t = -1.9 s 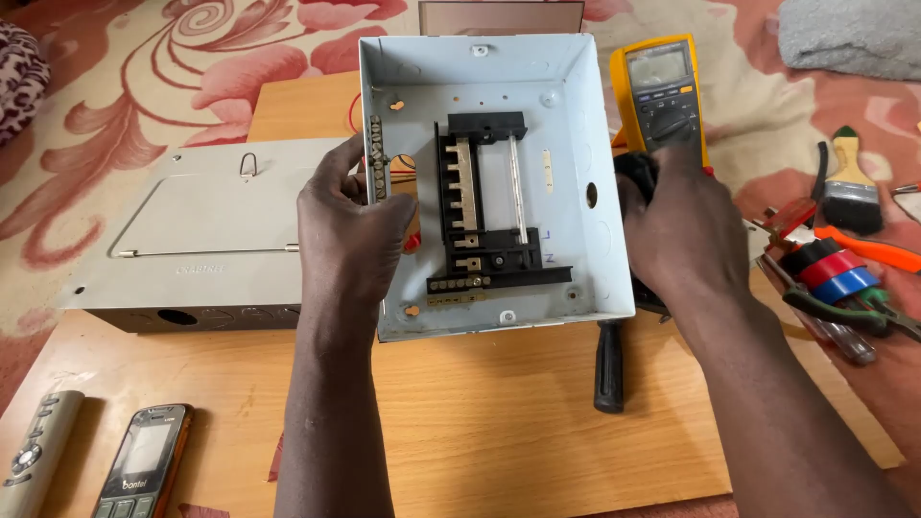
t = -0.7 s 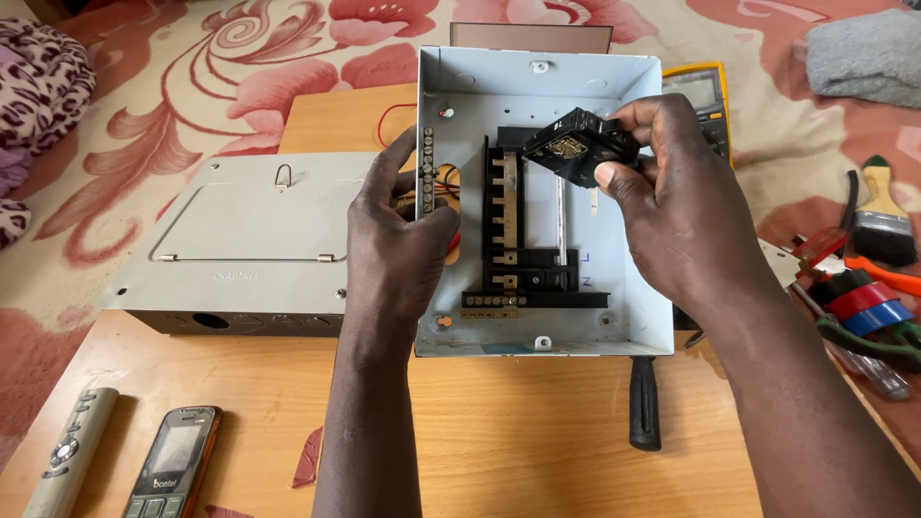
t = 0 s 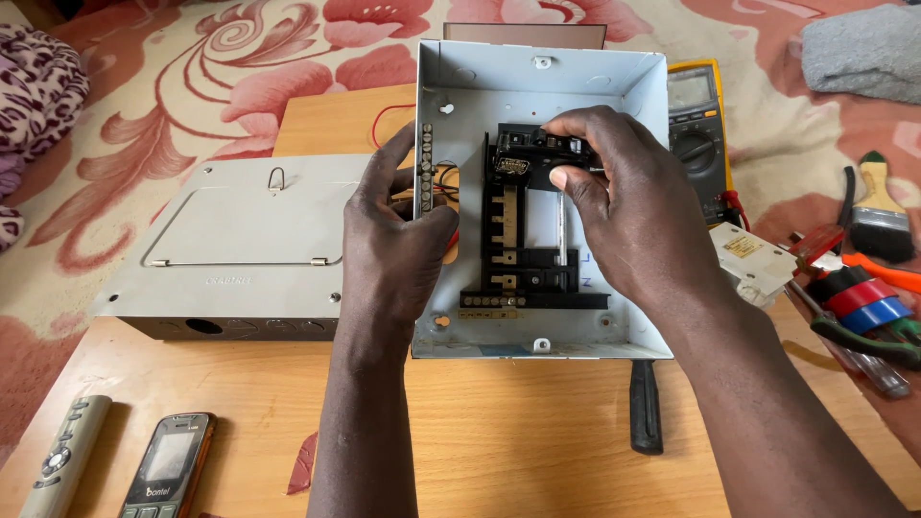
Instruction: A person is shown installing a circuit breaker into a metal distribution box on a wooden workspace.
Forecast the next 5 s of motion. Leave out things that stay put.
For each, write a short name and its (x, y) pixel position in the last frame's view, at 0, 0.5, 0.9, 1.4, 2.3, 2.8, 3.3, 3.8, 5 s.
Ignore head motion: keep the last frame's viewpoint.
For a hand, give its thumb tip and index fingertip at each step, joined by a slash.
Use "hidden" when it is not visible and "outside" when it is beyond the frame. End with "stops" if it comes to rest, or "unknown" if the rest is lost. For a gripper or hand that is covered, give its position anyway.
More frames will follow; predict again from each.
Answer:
open light blue metal distribution box: (540, 203) (547, 206) (550, 208) (552, 209) (555, 222) (551, 252) (550, 272) stops
black circuit breaker: (544, 157) (546, 160) (550, 163) (549, 167) (571, 167) (558, 195) (552, 214) (551, 221) (552, 222)
left hand: (443, 221)/(431, 123) (447, 221)/(431, 127) (449, 221)/(436, 131) (451, 223)/(443, 129) (455, 229)/(446, 133) (458, 242)/(437, 166) (462, 257)/(439, 204) (495, 228)/(460, 168) (532, 231)/(535, 213)
right hand: (564, 174)/(553, 133) (587, 161)/(555, 120) (601, 164)/(558, 132) (565, 178)/(544, 141) (599, 180)/(584, 153) (590, 197)/(589, 205) (575, 226)/(575, 185) (570, 228)/(568, 213) (561, 221)/(558, 212)

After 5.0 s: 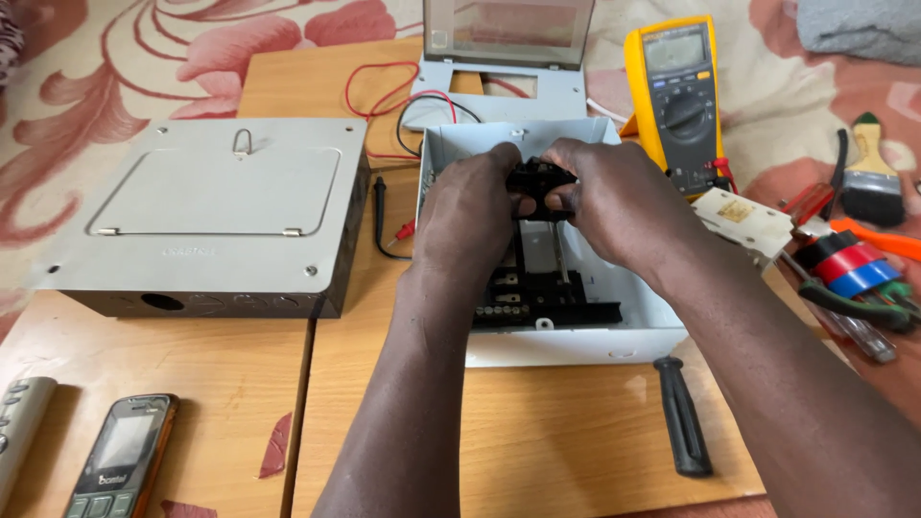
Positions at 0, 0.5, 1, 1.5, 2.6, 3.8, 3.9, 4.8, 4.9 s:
left hand: (518, 197)/(521, 178) (511, 195)/(517, 184) (514, 191)/(516, 181) (509, 195)/(515, 187) (532, 182)/(523, 160) (514, 197)/(518, 174) stops
right hand: (550, 186)/(546, 175) (557, 195)/(545, 167) (546, 200)/(546, 186) (545, 192)/(552, 192) (562, 180)/(549, 148) (553, 186)/(541, 163) stops

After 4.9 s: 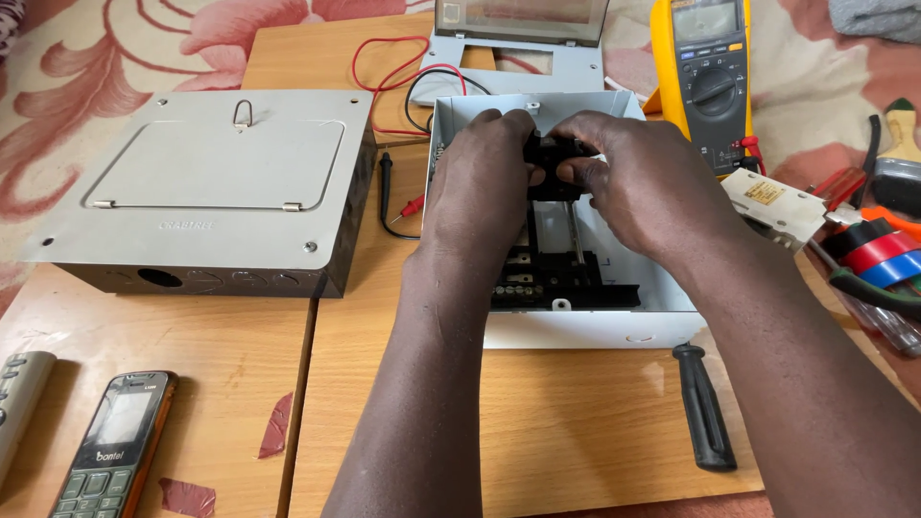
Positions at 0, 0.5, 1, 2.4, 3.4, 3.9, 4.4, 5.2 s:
black circuit breaker: (553, 165) (551, 166) (549, 166) (572, 154) (560, 163) (558, 160) (544, 142) (554, 154)
left hand: (531, 174)/(526, 153) (531, 171)/(528, 148) (528, 168)/(533, 140) (530, 169)/(558, 150) (514, 175)/(543, 80) (521, 175)/(548, 152) (524, 162)/(514, 138) (539, 155)/(542, 122)
right hand: (566, 161)/(552, 138) (565, 163)/(550, 134) (561, 158)/(550, 131) (603, 173)/(567, 154) (596, 106)/(596, 96) (596, 127)/(600, 105) (576, 175)/(553, 159) (575, 161)/(583, 124)

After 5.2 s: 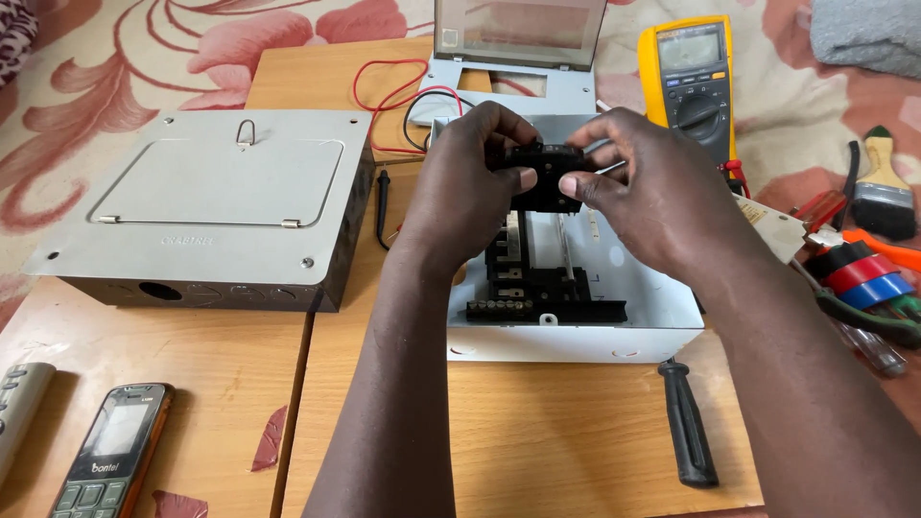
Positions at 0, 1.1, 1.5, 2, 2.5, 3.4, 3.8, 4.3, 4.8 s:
left hand: (531, 178)/(533, 147) (501, 194)/(522, 178) (497, 196)/(502, 187) (497, 193)/(516, 175) (500, 191)/(516, 175) (503, 193)/(514, 178) (498, 199)/(510, 182) (500, 202)/(509, 176) (502, 201)/(502, 191)
right hand: (565, 184)/(573, 149) (563, 185)/(550, 153) (560, 183)/(543, 151) (566, 179)/(546, 148) (567, 177)/(547, 147) (569, 177)/(548, 149) (565, 179)/(542, 151) stops

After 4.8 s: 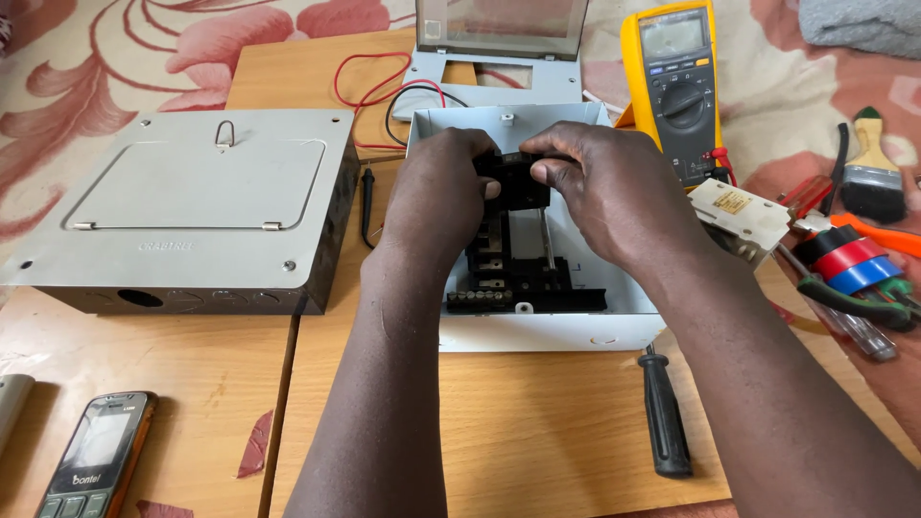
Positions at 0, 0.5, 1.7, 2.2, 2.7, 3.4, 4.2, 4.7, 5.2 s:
black circuit breaker: (514, 181) (527, 179) (535, 173) (537, 179) (543, 178) (542, 170) (556, 166) (549, 168) (536, 175)
left hand: (484, 195)/(484, 185) (502, 181)/(510, 173) (515, 177)/(516, 175) (519, 211)/(524, 190) (522, 206)/(519, 195) (531, 186)/(527, 172) (532, 176)/(534, 177) (536, 183)/(532, 175) (535, 188)/(541, 172)
right hand: (538, 167)/(526, 149) (543, 156)/(525, 153) (555, 162)/(533, 160) (556, 155)/(534, 159) (553, 155)/(540, 168) (550, 170)/(539, 173) (575, 172)/(552, 167) (561, 174)/(554, 174) (550, 172)/(550, 173)

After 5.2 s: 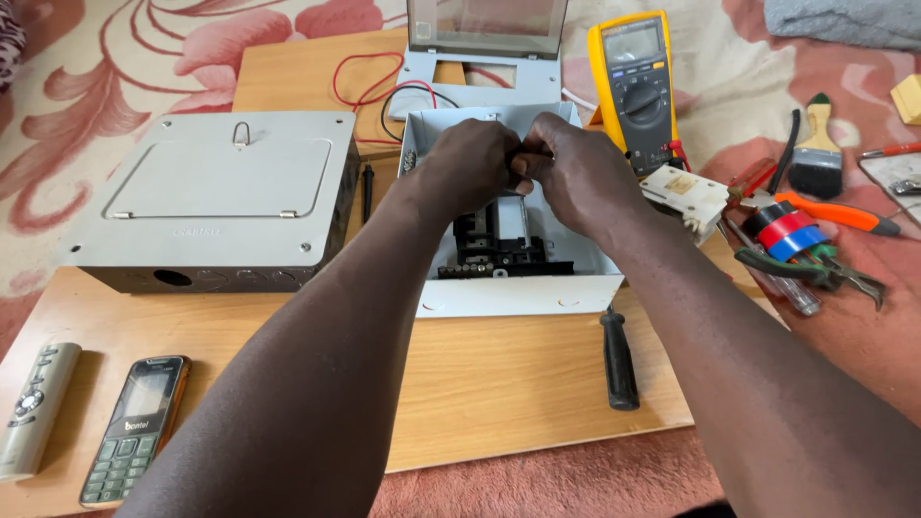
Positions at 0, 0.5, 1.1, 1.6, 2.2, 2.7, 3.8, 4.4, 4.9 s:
black circuit breaker: (515, 164) (515, 165) (526, 164) (532, 163) (533, 160) (501, 169) stops
left hand: (515, 176)/(521, 161) (514, 182)/(521, 168) (515, 178)/(520, 177) (512, 188)/(515, 176) (523, 185)/(514, 178) (486, 180)/(487, 154) (504, 169)/(481, 145) (481, 134)/(489, 153) (469, 131)/(491, 139)
right hand: (525, 160)/(526, 162) (525, 160)/(524, 159) (559, 164)/(531, 158) (555, 167)/(545, 163) (542, 161)/(544, 160) (524, 151)/(532, 151) (549, 159)/(534, 143) (551, 166)/(534, 154) (549, 165)/(533, 156)

